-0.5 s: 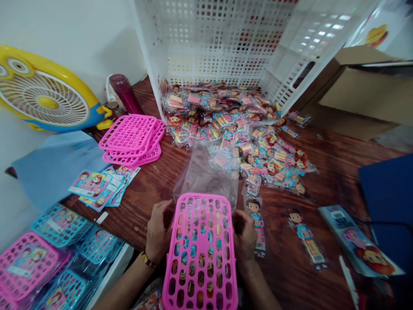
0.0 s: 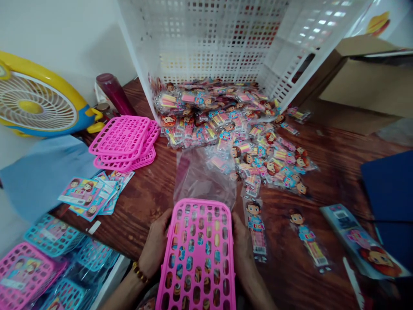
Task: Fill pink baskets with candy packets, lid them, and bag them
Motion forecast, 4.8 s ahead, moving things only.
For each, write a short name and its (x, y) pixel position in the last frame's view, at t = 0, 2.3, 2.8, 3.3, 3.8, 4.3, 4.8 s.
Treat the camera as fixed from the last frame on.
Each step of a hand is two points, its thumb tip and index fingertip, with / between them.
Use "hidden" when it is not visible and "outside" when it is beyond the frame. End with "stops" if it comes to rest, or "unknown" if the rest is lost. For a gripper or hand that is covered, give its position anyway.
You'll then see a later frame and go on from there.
filled pink basket with lid: (198, 257) (194, 267) (191, 262) (185, 272) (186, 279) (186, 283) (181, 287)
clear plastic bag: (205, 179) (199, 184) (196, 182) (195, 192) (191, 193) (196, 196) (194, 199)
right hand: (226, 225)/(221, 223) (221, 226)/(213, 217) (219, 226)/(211, 220) (216, 244)/(209, 246) (226, 257)/(218, 253) (223, 256)/(221, 245) (219, 259)/(210, 252)

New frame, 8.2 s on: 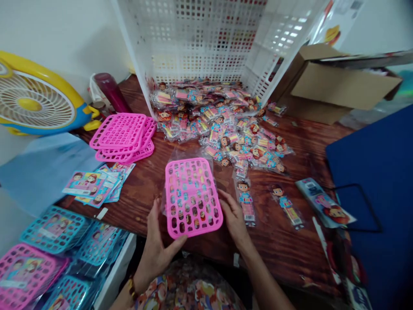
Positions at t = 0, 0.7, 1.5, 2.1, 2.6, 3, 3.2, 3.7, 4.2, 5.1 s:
filled pink basket with lid: (192, 197) (197, 196) (199, 193) (202, 184) (195, 185) (194, 180) (194, 180) (194, 174) (195, 171) (193, 174)
clear plastic bag: (190, 187) (195, 187) (200, 186) (202, 178) (193, 179) (192, 175) (191, 175) (191, 170) stops
left hand: (183, 228)/(157, 200) (196, 201)/(199, 201) (210, 225)/(209, 201) (213, 218)/(214, 203) (171, 198)/(174, 200) (175, 204)/(176, 201) (177, 201)/(178, 199) (179, 196)/(177, 192) (167, 206)/(172, 200) (189, 210)/(168, 188)
right hand: (221, 199)/(216, 189) (219, 207)/(218, 203) (224, 200)/(221, 201) (232, 204)/(225, 204) (212, 209)/(214, 191) (216, 200)/(216, 184) (216, 199)/(217, 183) (215, 193)/(218, 178) (212, 193)/(217, 179) (205, 203)/(231, 183)

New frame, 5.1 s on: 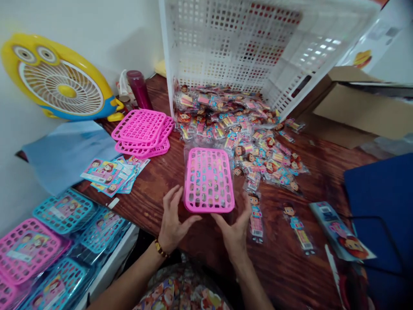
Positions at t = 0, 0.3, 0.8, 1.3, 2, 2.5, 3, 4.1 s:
filled pink basket with lid: (209, 181) (208, 181) (208, 192) (209, 190) (210, 183) stops
clear plastic bag: (209, 177) (209, 178) (208, 190) (209, 190) (210, 186) stops
cartoon label card: (101, 171) (101, 171) (101, 171) (101, 171) (101, 171) (100, 172) (77, 153) (216, 224)
left hand: (199, 215)/(182, 190) (194, 210)/(183, 189) (189, 219)/(190, 204) (190, 217)/(188, 202) (195, 214)/(188, 196) (93, 168)/(81, 169) (65, 140)/(60, 154) (198, 218)/(206, 218)
right hand: (216, 212)/(243, 195) (216, 209)/(227, 192) (220, 220)/(225, 221) (225, 218)/(232, 199) (226, 210)/(234, 200) unknown

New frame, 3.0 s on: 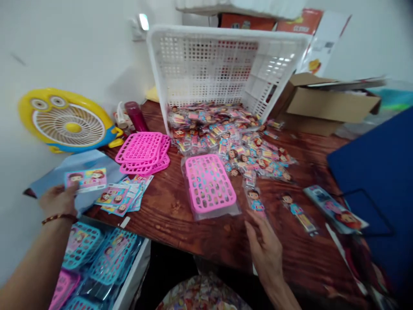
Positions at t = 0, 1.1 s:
cartoon label card: (86, 180) (225, 221)
left hand: (77, 170)/(71, 183) (207, 217)/(214, 214)
right hand: (248, 225)/(245, 213) (233, 220)/(232, 225)

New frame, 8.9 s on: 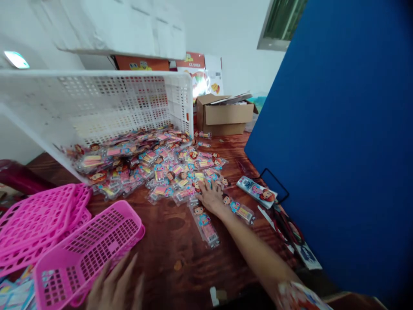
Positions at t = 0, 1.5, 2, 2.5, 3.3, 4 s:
cartoon boy candy packet: (205, 226) (205, 242) (225, 202) (216, 254) (213, 232) (189, 244)
cartoon boy candy packet: (239, 209) (239, 209) (239, 209) (239, 209) (219, 252) hidden
left hand: (146, 276)/(145, 253) (165, 240)/(162, 236) (164, 240)/(161, 234) (165, 240)/(162, 235) (165, 241)/(166, 236) (181, 243)/(184, 229)
right hand: (197, 197)/(200, 184) (211, 243)/(200, 244) (231, 212)/(227, 204) (224, 247)/(216, 248) (216, 236)/(224, 227) (196, 237)/(194, 229)

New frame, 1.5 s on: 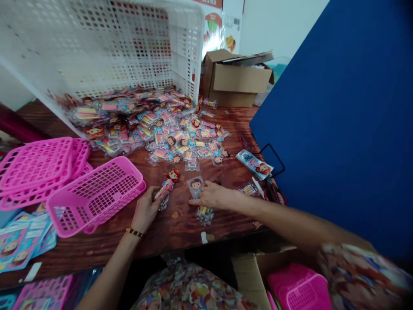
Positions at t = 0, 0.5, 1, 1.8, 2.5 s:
cartoon boy candy packet: (201, 200) (224, 168) (209, 209) (209, 193) (187, 199)
cartoon boy candy packet: (244, 190) (244, 190) (244, 190) (212, 209) hidden
left hand: (164, 194)/(162, 191) (164, 194)/(161, 190) (165, 195)/(161, 191) (164, 195)/(165, 192) (180, 197)/(183, 187)
right hand: (206, 200)/(196, 200) (228, 176)/(225, 170) (217, 205)/(210, 205) (210, 196)/(219, 190) (193, 195)/(191, 188)

